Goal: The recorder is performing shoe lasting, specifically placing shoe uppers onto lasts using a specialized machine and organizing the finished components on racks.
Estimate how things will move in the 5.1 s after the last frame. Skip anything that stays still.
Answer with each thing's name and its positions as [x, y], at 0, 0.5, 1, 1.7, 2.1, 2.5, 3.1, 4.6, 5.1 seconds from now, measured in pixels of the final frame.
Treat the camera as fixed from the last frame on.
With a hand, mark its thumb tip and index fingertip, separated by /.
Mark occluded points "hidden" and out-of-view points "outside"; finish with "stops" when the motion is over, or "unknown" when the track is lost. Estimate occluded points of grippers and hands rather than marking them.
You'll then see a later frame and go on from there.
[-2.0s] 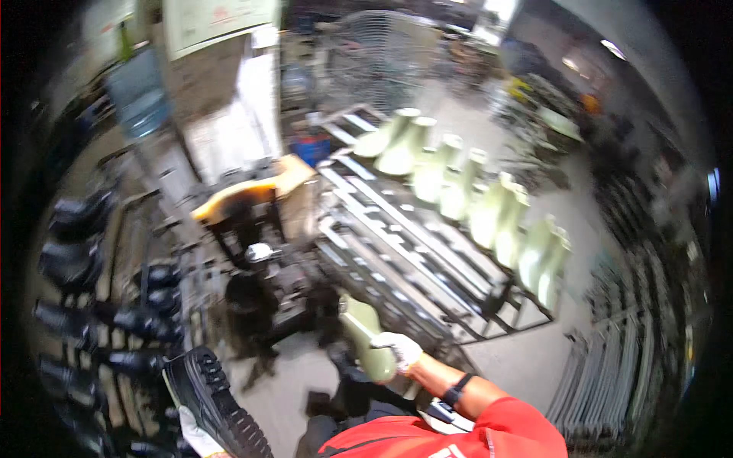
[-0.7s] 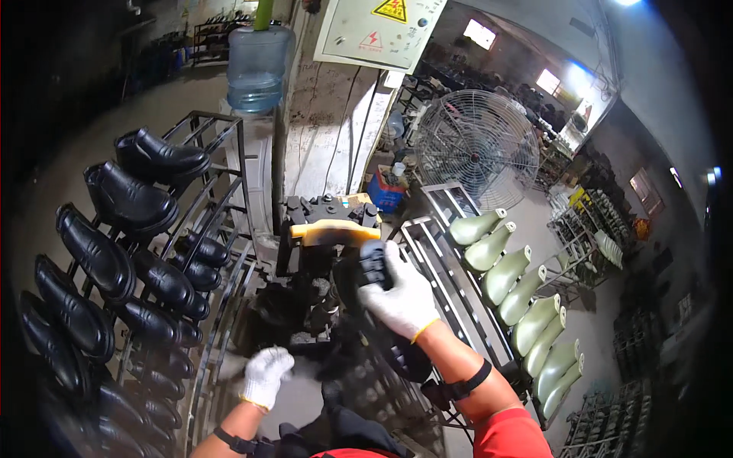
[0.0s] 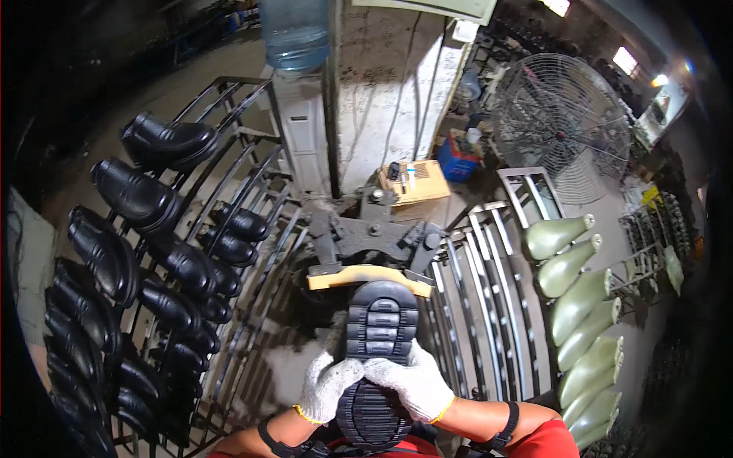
black leather shoe: [378, 357] [384, 353] [397, 350] [204, 393] [153, 354] stops
black leather shoe: hidden [142, 387] [142, 387] [142, 387] [149, 390] [155, 391] [279, 408] [393, 357] [390, 338]
pale green shoe last: hidden hidden hidden [289, 352] [289, 352] [376, 363] [420, 392] hidden hidden
left hand: [351, 365]/[353, 353] [379, 368]/[382, 357] [386, 402]/[383, 397] [193, 380]/[197, 381] [141, 338]/[128, 342] [134, 361]/[133, 349] [249, 417]/[253, 386] [365, 329]/[362, 321] [379, 340]/[367, 304]
right hand: [369, 364]/[373, 333] [392, 370]/[392, 357] [414, 370]/[408, 358] [279, 414]/[291, 385] [319, 378]/[315, 358] [368, 352]/[382, 313] [429, 390]/[421, 377] [378, 332]/[431, 261] [391, 347]/[384, 326]

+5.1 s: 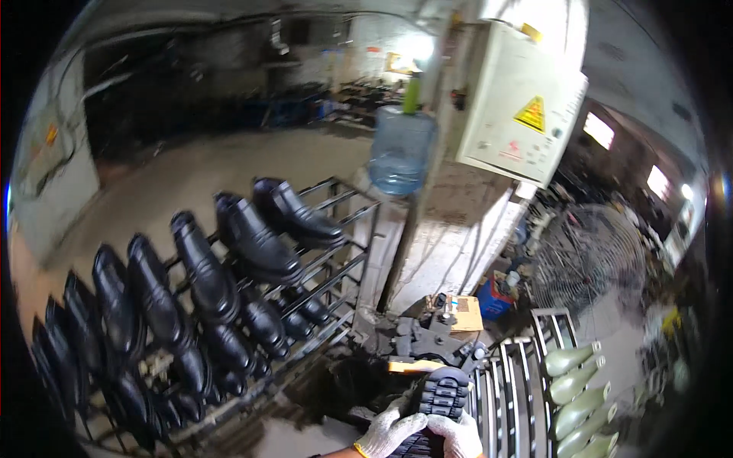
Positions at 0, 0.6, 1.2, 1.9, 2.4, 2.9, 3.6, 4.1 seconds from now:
black leather shoe: [435, 414] [447, 413] [438, 419] outside outside [163, 389] [165, 377] [165, 377]
black leather shoe: [121, 401] [121, 401] [121, 401] [121, 401] [121, 401] [121, 401] [141, 407] outside
pale green shoe last: hidden hidden hidden [405, 441] [374, 423] [394, 411] [478, 426] [489, 457]
left hand: [424, 417]/[417, 391] [436, 435]/[420, 403] outside/[398, 429] outside outside [159, 349]/[146, 344] [124, 384]/[125, 373] [252, 445]/[258, 442]
right hand: [435, 421]/[432, 406] [450, 431]/[435, 425] [430, 440]/[442, 424] outside [330, 455]/[333, 428] [382, 388]/[394, 381] [480, 431]/[473, 409] outside

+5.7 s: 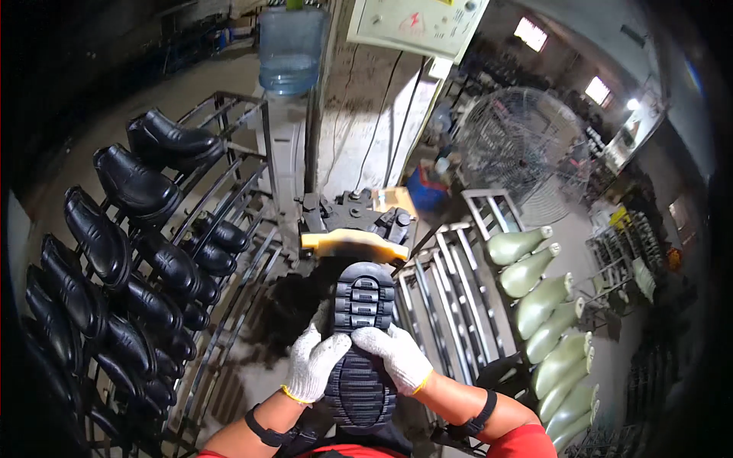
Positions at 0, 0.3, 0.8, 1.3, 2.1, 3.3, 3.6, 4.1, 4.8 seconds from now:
black leather shoe: [362, 343] [356, 330] [353, 363] [309, 448] [120, 411] stops
black leather shoe: [109, 434] [109, 434] [109, 434] [109, 434] hidden [325, 391] [367, 383] [388, 336] [352, 343]
pale green shoe last: hidden hidden hidden [352, 347] [379, 333] [482, 348] [492, 347] stops
left hand: [344, 336]/[335, 306] [335, 341]/[327, 308] [348, 366]/[331, 321] outside/[310, 407] [101, 395]/[92, 394] [295, 408]/[302, 408] [348, 397]/[354, 390] [308, 393]/[310, 383] [334, 341]/[327, 307]
right hand: [358, 332]/[352, 320] [350, 339]/[345, 320] [355, 362]/[355, 342] [348, 443]/[340, 428] [394, 351]/[391, 341] [471, 357]/[471, 349] [437, 356]/[434, 347] [378, 314]/[428, 261] [348, 341]/[346, 314]

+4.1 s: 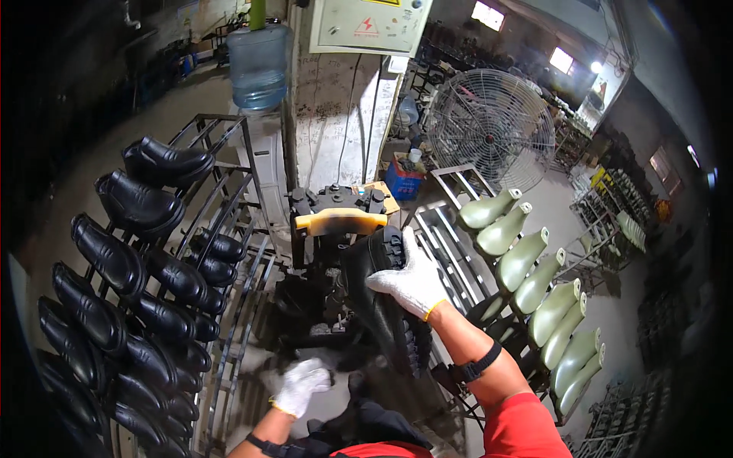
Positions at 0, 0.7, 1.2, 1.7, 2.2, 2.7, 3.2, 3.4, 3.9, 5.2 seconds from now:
black leather shoe: [387, 298] [357, 301] [350, 310] [353, 345] [223, 452] [144, 457] hidden hidden hidden hidden
black leather shoe: [220, 246] [220, 246] [220, 246] [220, 246] [220, 246] [220, 246] [220, 246] [220, 246] hidden [236, 250]
pale green shoe last: hidden hidden hidden hidden [348, 320] [358, 311] [386, 312] [424, 293] hidden hidden
left hand: [322, 373]/[323, 365] [340, 312]/[330, 285] [332, 318]/[331, 292] [350, 379]/[332, 340] [237, 454]/[232, 442] [132, 448]/[125, 449] [364, 364]/[378, 351] [401, 336]/[402, 327] [455, 308]/[449, 308] [225, 248]/[224, 246]
right hand: [376, 280]/[412, 231] [353, 305]/[348, 285] [345, 320]/[343, 306] [350, 366]/[359, 343] [274, 432]/[269, 403] [390, 326]/[385, 329] [394, 284]/[398, 240] [416, 323]/[408, 310] [418, 385]/[416, 380] [383, 370]/[381, 366]

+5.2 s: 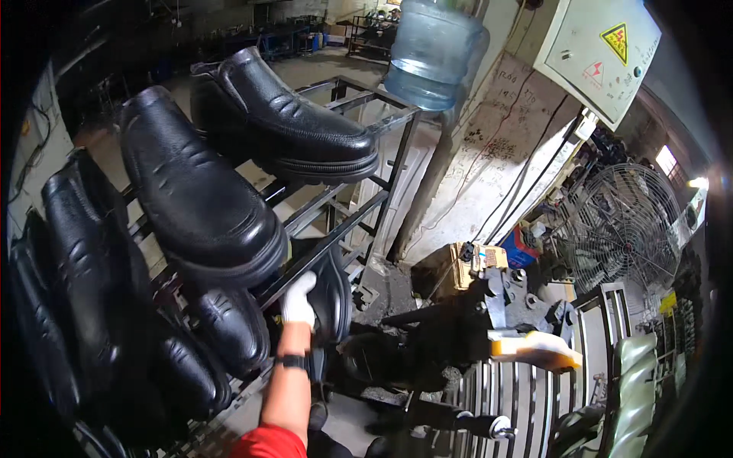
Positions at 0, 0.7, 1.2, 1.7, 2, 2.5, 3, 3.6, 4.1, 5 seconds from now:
black leather shoe: [326, 292] outside outside outside outside outside outside [299, 456] [349, 381] [311, 257]
pale green shoe last: hidden hidden hidden hidden hidden hidden outside outside [536, 441] [513, 439]
left hand: [308, 275]/[307, 270] outside/[442, 456] [475, 445]/[482, 438] [486, 457]/[483, 423] outside/[472, 441] outside outside outside/[323, 443] [339, 362]/[327, 347] [215, 279]/[205, 273]
right hand: outside outside/[557, 432] [547, 454]/[588, 396] outside/[502, 453] outside/[492, 453] outside outside outside/[525, 428] outside/[568, 413] outside/[554, 424]

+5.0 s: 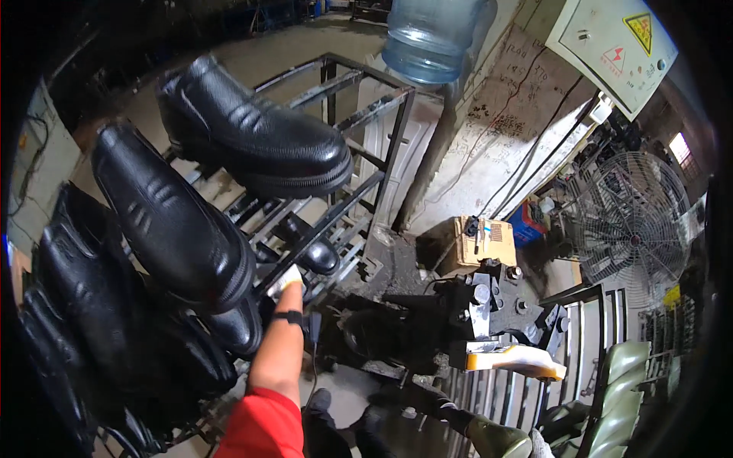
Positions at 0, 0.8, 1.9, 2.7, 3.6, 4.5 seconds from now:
black leather shoe: hidden [350, 420] outside outside outside outside
pale green shoe last: [495, 437] outside hidden hidden hidden hidden
left hand: [261, 260]/[252, 253] [331, 422]/[346, 417] outside [439, 451]/[447, 438] outside/[476, 428] outside
right hand: outside/[532, 435] outside outside outside/[574, 421] outside outside

